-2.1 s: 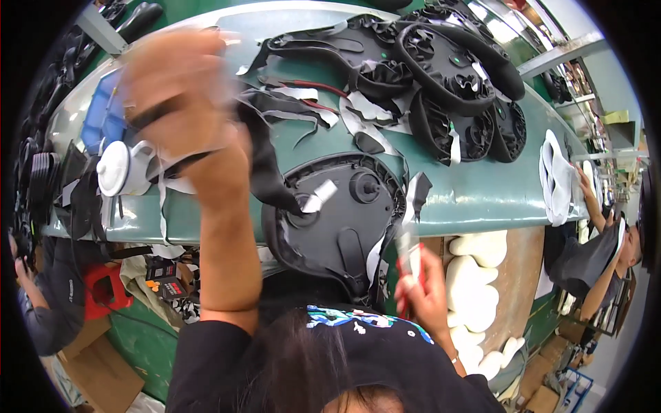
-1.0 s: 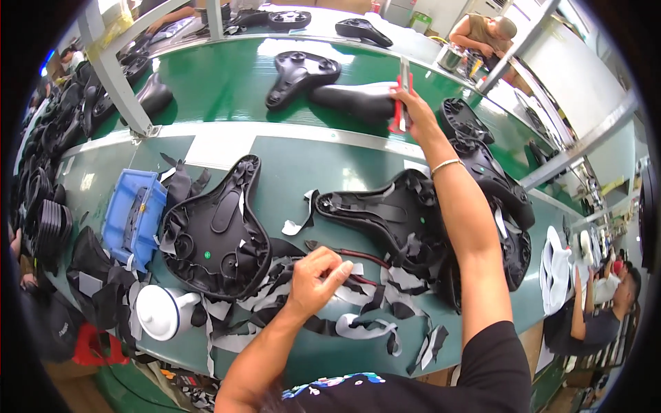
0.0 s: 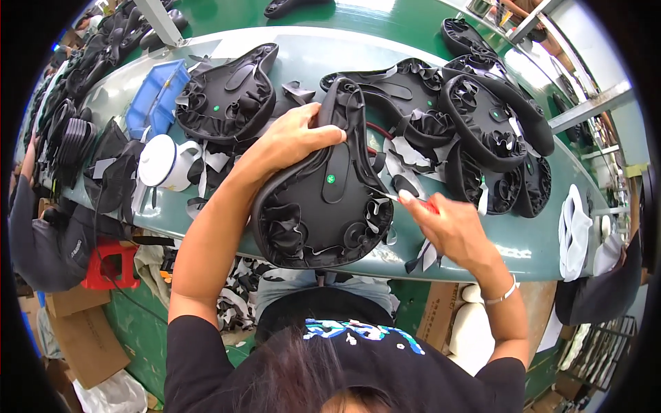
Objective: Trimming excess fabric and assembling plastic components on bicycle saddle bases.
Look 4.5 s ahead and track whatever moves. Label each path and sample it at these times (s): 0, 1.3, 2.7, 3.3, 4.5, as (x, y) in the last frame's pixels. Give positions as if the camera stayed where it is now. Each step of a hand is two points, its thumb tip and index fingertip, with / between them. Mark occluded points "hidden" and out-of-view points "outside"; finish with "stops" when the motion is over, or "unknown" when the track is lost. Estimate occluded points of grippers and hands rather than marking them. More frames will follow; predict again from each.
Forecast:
red utility knife: (415, 203) (389, 204) (393, 187) (418, 200) (469, 242)
black bicycle saddle: (323, 191) (315, 227) (328, 223) (341, 218) (329, 238)
left hand: (334, 133)/(327, 124) (362, 183)/(356, 185) (370, 201)/(367, 191) (306, 166)/(310, 166) (340, 180)/(319, 170)
right hand: (423, 223)/(403, 198) (410, 232)/(399, 195) (395, 216)/(406, 182) (430, 221)/(416, 193) (453, 258)/(470, 233)

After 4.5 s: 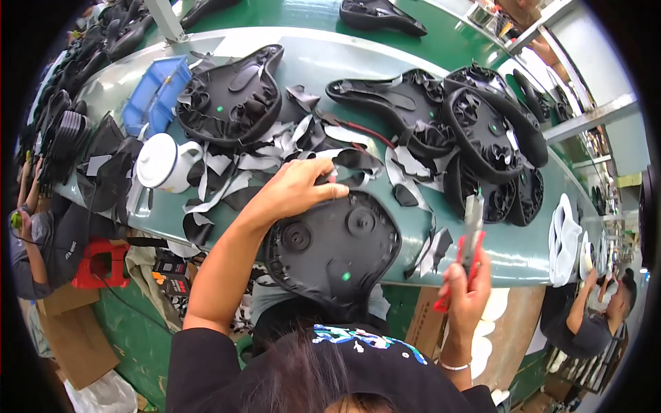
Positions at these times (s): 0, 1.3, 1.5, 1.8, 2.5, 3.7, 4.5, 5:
red utility knife: (468, 251) (437, 146) (433, 206) (423, 207) (403, 188) (401, 215) (405, 245) (390, 213)
black bicycle saddle: (333, 246) outside outside outside outside hidden hidden hidden
black bicycle saddle: (380, 17) (353, 125) (354, 177) (351, 190) (323, 233) (337, 219) (326, 241) (330, 253)
left hand: (344, 187)/(322, 176) (319, 97)/(349, 102) (339, 135)/(348, 130) (355, 139)/(353, 138) (284, 196)/(278, 182) (358, 146)/(347, 151) (231, 154)/(222, 176) (280, 158)/(290, 182)
right hand: (453, 267)/(469, 242) (422, 161)/(424, 139) (417, 226)/(427, 191) (431, 225)/(422, 196) (396, 214)/(416, 175) (406, 247)/(406, 212) (425, 264)/(412, 233) (413, 230)/(391, 199)

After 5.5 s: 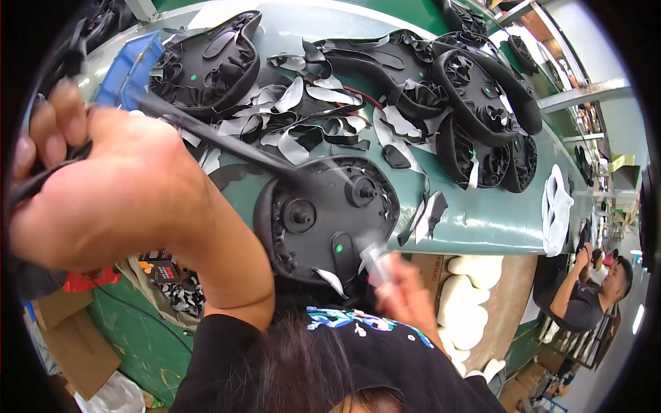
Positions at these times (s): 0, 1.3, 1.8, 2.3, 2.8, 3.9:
red utility knife: (378, 268) (435, 16) (380, 153) (394, 164) (392, 235) (372, 189)
black bicycle saddle: (465, 20) outside (301, 81) (304, 164) (289, 192) (301, 208)
right hand: (383, 286)/(394, 253) (427, 6)/(434, 8) (367, 158)/(368, 134) (403, 190)/(392, 156) (384, 248)/(402, 210) (390, 227)/(382, 189)

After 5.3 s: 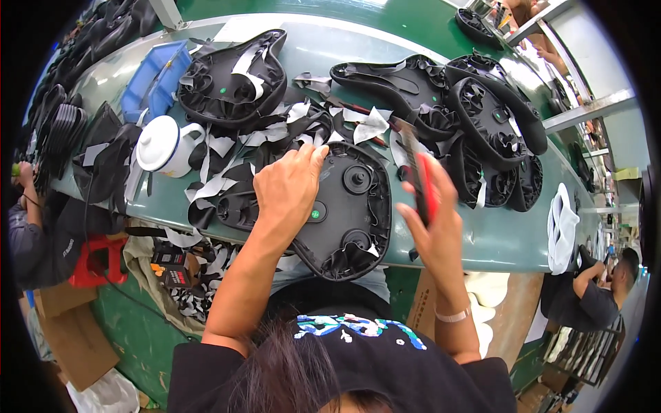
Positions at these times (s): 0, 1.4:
black bicycle saddle: (325, 212) (350, 226)
left hand: (324, 151)/(307, 162) (295, 155)/(310, 169)
right hand: (404, 207)/(426, 163) (429, 198)/(413, 170)

